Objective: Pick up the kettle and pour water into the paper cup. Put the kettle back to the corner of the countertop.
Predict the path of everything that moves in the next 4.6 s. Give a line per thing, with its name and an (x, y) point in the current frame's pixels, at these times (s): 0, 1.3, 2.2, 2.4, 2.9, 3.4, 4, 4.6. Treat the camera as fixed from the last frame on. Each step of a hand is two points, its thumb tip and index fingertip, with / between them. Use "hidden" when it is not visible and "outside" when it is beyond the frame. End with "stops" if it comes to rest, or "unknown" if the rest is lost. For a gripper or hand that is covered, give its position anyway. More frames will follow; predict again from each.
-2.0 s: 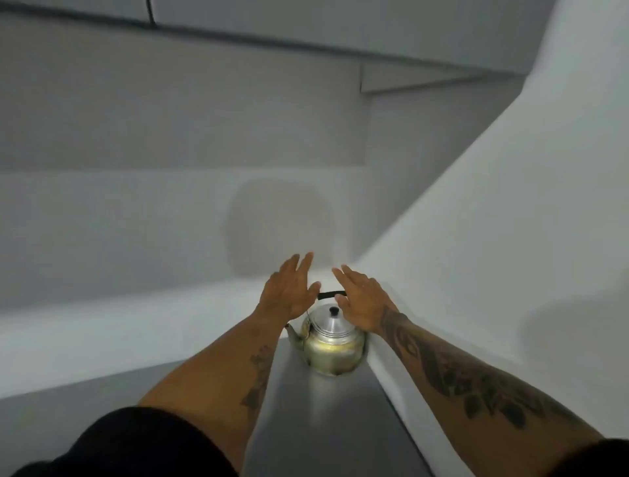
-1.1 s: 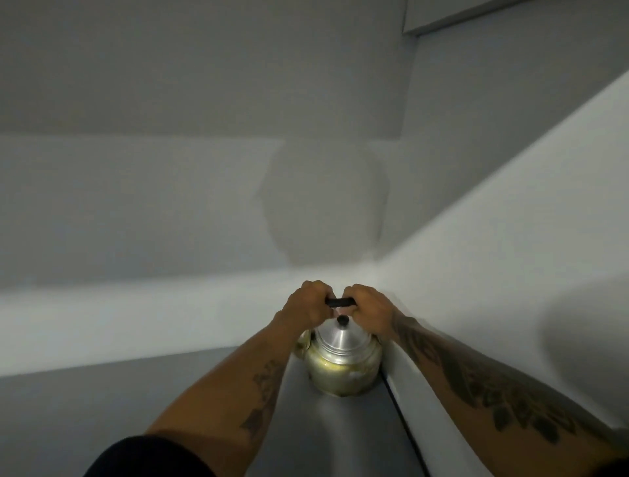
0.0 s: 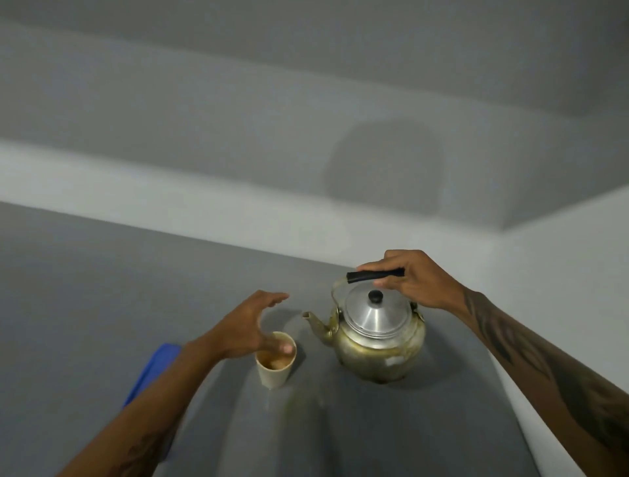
metal kettle with black handle: (378, 334) (385, 342) (393, 339) (392, 340) (397, 342) (399, 341) (381, 358) (388, 347)
left hand: (291, 347)/(289, 295) (277, 377)/(276, 336) (280, 378)/(279, 337) (279, 379)/(278, 337) (280, 379)/(278, 337) (281, 380)/(279, 339) (284, 387)/(279, 337) (387, 307)/(382, 289)
right hand: (374, 282)/(359, 264) (341, 289)/(323, 280) (343, 287)/(325, 279) (343, 288)/(323, 281) (344, 290)/(325, 283) (345, 290)/(326, 282) (372, 306)/(358, 290) (403, 293)/(399, 286)

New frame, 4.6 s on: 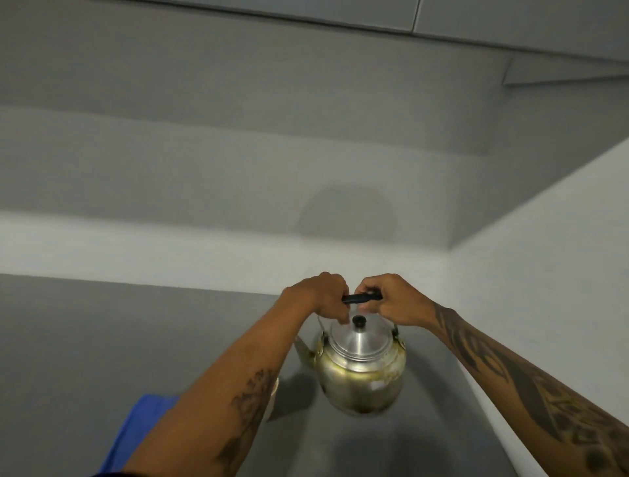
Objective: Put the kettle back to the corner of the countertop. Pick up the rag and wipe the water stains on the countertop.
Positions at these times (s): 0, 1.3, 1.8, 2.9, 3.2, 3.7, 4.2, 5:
metal kettle with black handle: (360, 366) (407, 322) (410, 323) (417, 306) stops
blue folded rag: (134, 431) (134, 431) (134, 431) (134, 431) (134, 431) (134, 431) (135, 461) (299, 435)
left hand: (347, 323)/(343, 309) (419, 275)/(415, 273) (425, 276)/(421, 273) (324, 292)/(313, 261) (226, 355)/(205, 320) (126, 475)/(104, 440) outside/(96, 465) outside/(283, 471)
right hand: (359, 309)/(356, 303) (425, 275)/(430, 271) (431, 273)/(435, 269) (341, 273)/(338, 252) (231, 331)/(230, 305) (137, 412)/(146, 388) (137, 421)/(155, 411) (318, 406)/(314, 384)

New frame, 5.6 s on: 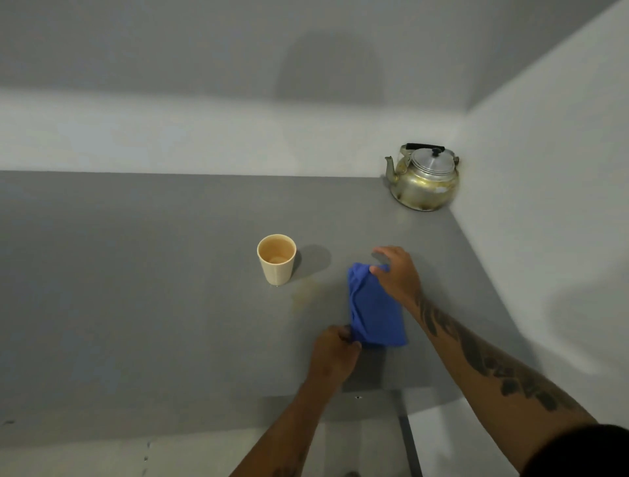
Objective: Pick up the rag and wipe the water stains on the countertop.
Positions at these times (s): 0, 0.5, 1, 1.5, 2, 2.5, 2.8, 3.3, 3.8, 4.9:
blue folded rag: (375, 307) (345, 292) (324, 299) (267, 341) (236, 332) (260, 331) (266, 335) (241, 331) (313, 326) (339, 301)
left hand: (357, 344)/(355, 341) (194, 308)/(192, 298) (194, 311)/(193, 296) (195, 311)/(194, 298) (194, 311)/(193, 297) (195, 311)/(193, 297) (195, 312)/(194, 296) (196, 311)/(193, 298) (197, 311)/(194, 295) (266, 324)/(262, 310)
right hand: (371, 268)/(378, 259) (340, 282)/(350, 280) (316, 291)/(325, 280) (262, 342)/(262, 311) (233, 331)/(235, 301) (251, 331)/(262, 303) (256, 336)/(267, 308) (233, 335)/(239, 302) (305, 322)/(312, 300) (328, 277)/(333, 265)

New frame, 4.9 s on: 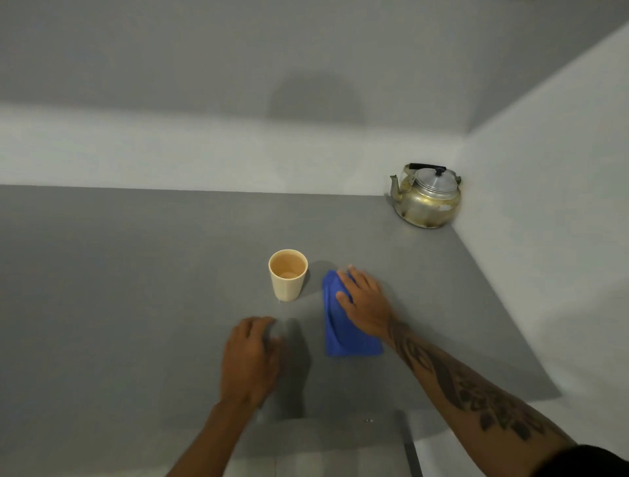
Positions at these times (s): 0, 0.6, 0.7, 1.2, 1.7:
blue folded rag: (350, 317) (353, 315) (353, 315) (349, 294) (212, 321)
left hand: (279, 340)/(273, 325) (355, 331)/(333, 323) (356, 331)/(331, 316) (354, 334)/(337, 315) (221, 377)/(199, 360)
right hand: (339, 292)/(342, 280) (339, 290)/(343, 271) (341, 289)/(347, 273) (349, 284)/(343, 268) (214, 287)/(204, 272)

